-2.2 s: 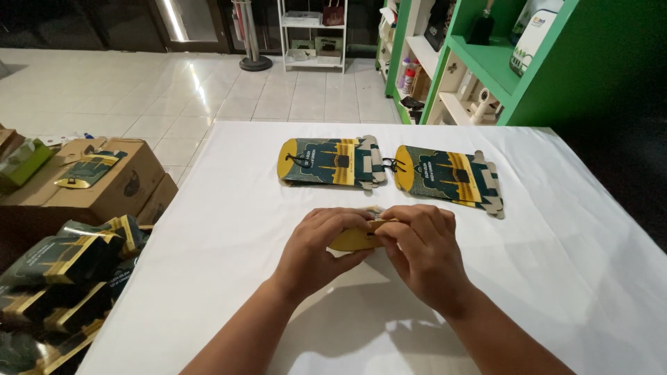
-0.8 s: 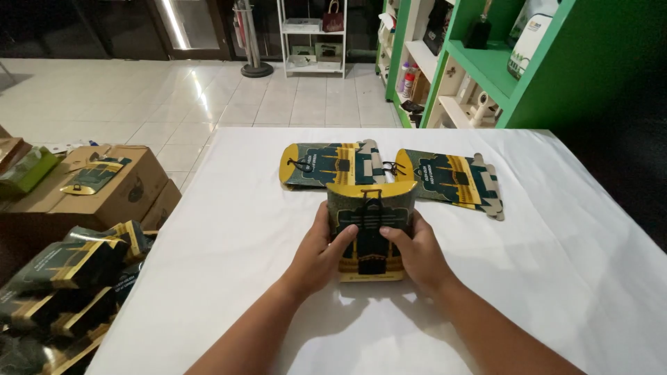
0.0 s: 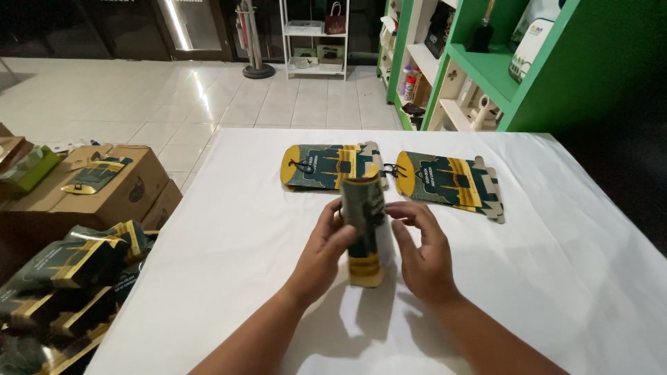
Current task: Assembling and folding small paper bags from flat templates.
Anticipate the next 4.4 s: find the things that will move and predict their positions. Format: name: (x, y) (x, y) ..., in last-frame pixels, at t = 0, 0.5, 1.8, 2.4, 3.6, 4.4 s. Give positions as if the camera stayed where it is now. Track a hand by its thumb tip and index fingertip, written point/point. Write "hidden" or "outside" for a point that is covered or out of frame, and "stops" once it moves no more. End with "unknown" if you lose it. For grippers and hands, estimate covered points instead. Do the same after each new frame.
green and gold paper gift bag: (328, 167) (328, 167) (328, 167) (328, 167) (376, 163) (364, 223)
left hand: (357, 227)/(357, 199) (360, 216)/(359, 208) outside (358, 241)/(349, 217) (316, 197)/(328, 199) (321, 197)/(332, 216)
right hand: (397, 221)/(387, 207) (393, 216)/(389, 206) (399, 218)/(379, 228) (387, 229)/(375, 251) (408, 185)/(415, 165) (412, 239)/(384, 208)

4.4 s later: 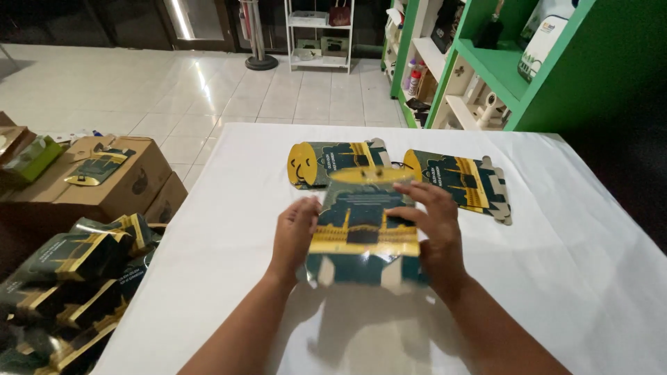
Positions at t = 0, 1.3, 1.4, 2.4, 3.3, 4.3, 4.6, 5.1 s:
green and gold paper gift bag: (365, 227) (363, 225) (362, 229) (376, 228) (373, 229) (381, 230) (378, 229) (384, 227)
left hand: (323, 199)/(333, 218) (377, 261)/(342, 184) (370, 258)/(346, 186) (383, 256)/(324, 195) (340, 221)/(349, 216) (371, 246)/(360, 212) (373, 248)/(373, 232) (374, 249)/(372, 233)
right hand: (412, 243)/(385, 211) (369, 244)/(381, 192) (378, 257)/(371, 196) (391, 230)/(389, 208) (412, 225)/(409, 214) (387, 246)/(392, 226) (385, 243)/(395, 232) (399, 241)/(400, 236)

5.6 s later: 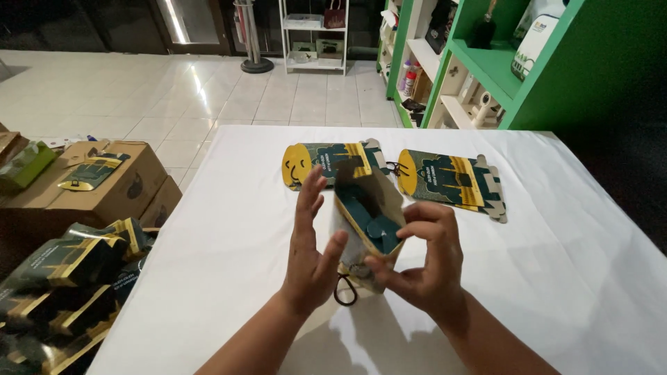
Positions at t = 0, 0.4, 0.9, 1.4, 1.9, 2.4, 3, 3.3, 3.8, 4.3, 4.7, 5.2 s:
green and gold paper gift bag: (369, 227) (370, 211) (375, 212) (369, 212) (365, 212) (366, 207) (368, 214) (379, 227) (378, 228) (378, 229) (378, 229) (367, 218)
left hand: (340, 232)/(316, 177) (361, 238)/(347, 195) (381, 253)/(371, 233) (375, 250)/(368, 227) (370, 252)/(364, 238) (362, 239)/(343, 220) (347, 237)/(341, 212) (361, 249)/(367, 223) (368, 254)/(351, 241) (363, 255)/(352, 242) (361, 252)/(348, 243) (350, 232)/(348, 206)
right hand: (371, 260)/(402, 234) (407, 211)/(402, 191) (383, 250)/(381, 226) (384, 241)/(386, 231) (376, 245)/(377, 227) (371, 253)/(359, 231) (411, 219)/(398, 214) (368, 243)/(377, 237) (380, 228)/(380, 232) (378, 241)/(387, 245) (378, 240)/(385, 245) (416, 233)/(379, 208)

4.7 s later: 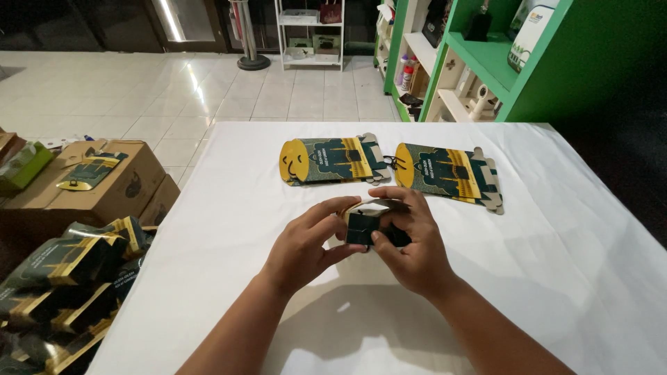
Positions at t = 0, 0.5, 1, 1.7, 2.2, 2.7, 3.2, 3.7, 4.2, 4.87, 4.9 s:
green and gold paper gift bag: (373, 223) (363, 211) (357, 213) (357, 222) (354, 222) (351, 205) (361, 199) (360, 214) (378, 241) (355, 222) (357, 223)
left hand: (357, 246)/(344, 237) (345, 226)/(343, 200) (376, 241)/(372, 221) (366, 236)/(364, 226) (363, 238)/(364, 231) (359, 223)/(351, 192) (336, 216)/(329, 187) (379, 271)/(348, 188) (383, 294)/(383, 247) (365, 261)/(346, 221) (366, 262)/(348, 225)
right hand: (374, 234)/(380, 238) (411, 225)/(374, 202) (375, 249)/(353, 196) (377, 227)/(369, 205) (371, 232)/(361, 212) (377, 223)/(375, 207) (392, 217)/(393, 195) (376, 266)/(369, 212) (406, 218)/(401, 207) (374, 250)/(368, 202) (374, 252)/(367, 203)

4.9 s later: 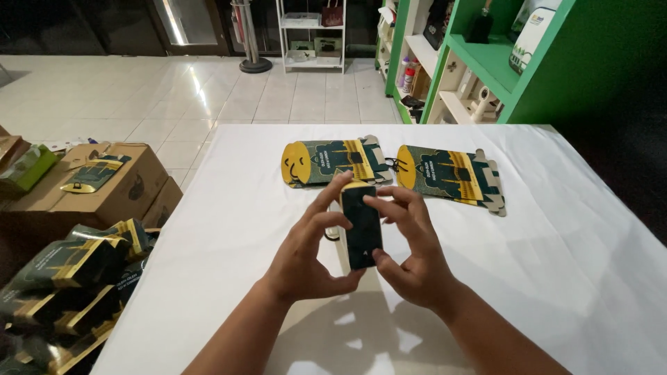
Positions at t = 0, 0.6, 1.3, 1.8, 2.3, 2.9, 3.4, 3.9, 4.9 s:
green and gold paper gift bag: (357, 225) (362, 227) (371, 231) (360, 224) (366, 231) (366, 230) (366, 224) (381, 198) (361, 216)
left hand: (367, 263)/(349, 227) (367, 266)/(350, 230) (377, 273)/(367, 239) (362, 242)/(313, 183) (362, 262)/(346, 219) (362, 262)/(352, 222) (366, 240)/(361, 206) (345, 216)/(325, 195) (378, 263)/(333, 174)
right hand: (375, 254)/(367, 205) (380, 228)/(388, 207) (384, 227)/(397, 196) (376, 247)/(392, 199) (384, 255)/(392, 203) (375, 257)/(377, 220) (369, 247)/(396, 191) (416, 199)/(473, 159) (397, 230)/(374, 187)

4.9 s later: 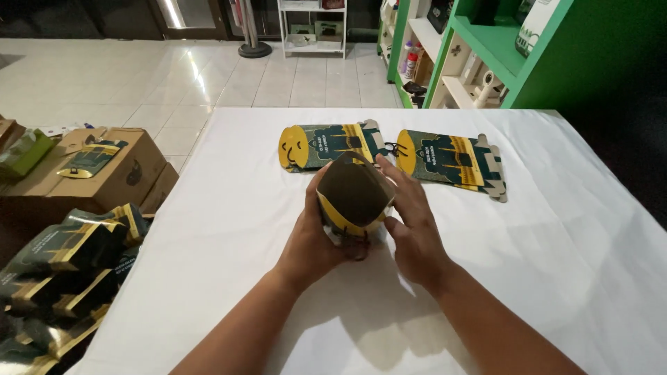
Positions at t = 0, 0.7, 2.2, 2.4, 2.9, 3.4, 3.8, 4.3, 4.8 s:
green and gold paper gift bag: (354, 203) (361, 201) (353, 204) (355, 209) (357, 214) (356, 214) (366, 210) (360, 223) (366, 217)
left hand: (371, 251)/(326, 159) (373, 245)/(330, 172) (371, 240)/(318, 171) (351, 223)/(344, 179) (347, 221)/(335, 202) (347, 221)/(326, 201) (353, 221)/(338, 190) (360, 235)/(353, 205) (347, 220)/(358, 198)
right hand: (391, 217)/(368, 173) (417, 184)/(412, 177) (386, 208)/(382, 180) (385, 213)/(381, 181) (380, 222)/(376, 196) (380, 222)/(390, 192) (374, 237)/(399, 178) (376, 226)/(386, 193) (387, 223)/(403, 172)

